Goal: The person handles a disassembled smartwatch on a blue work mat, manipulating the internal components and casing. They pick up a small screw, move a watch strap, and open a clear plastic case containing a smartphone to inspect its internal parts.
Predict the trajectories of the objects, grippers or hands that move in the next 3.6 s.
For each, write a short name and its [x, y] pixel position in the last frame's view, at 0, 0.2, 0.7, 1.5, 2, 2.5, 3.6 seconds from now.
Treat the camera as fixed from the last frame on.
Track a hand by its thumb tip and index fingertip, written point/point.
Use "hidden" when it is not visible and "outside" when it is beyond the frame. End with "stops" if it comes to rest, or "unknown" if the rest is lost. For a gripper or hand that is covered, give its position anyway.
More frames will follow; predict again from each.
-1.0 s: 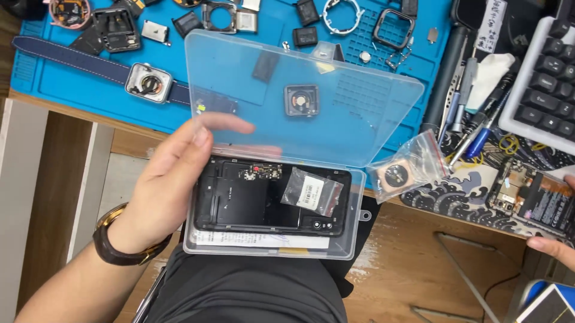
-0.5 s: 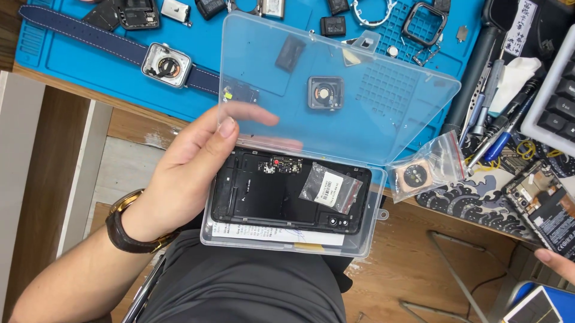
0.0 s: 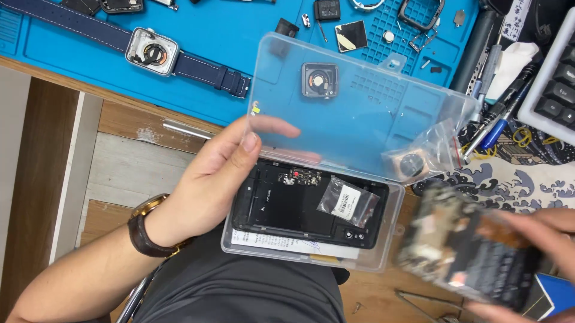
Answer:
clear plastic case with hinged lid: [322, 184] [345, 189] [310, 205] [333, 220] [343, 232] [321, 225] outside
opened smartphone with exposed battery: [470, 251] [351, 254] [306, 229] [328, 225] [341, 239] [319, 236] hidden
left hand: [257, 139]/[294, 137] [276, 154]/[318, 151] [234, 162]/[283, 158] [234, 169]/[285, 179] [289, 226]/[297, 198] [263, 218]/[278, 190] unknown
right hand: [462, 297]/[490, 201] [379, 290]/[400, 208] [356, 293]/[371, 233] [432, 234]/[399, 173] [374, 299]/[441, 185] outside/[517, 240] outside

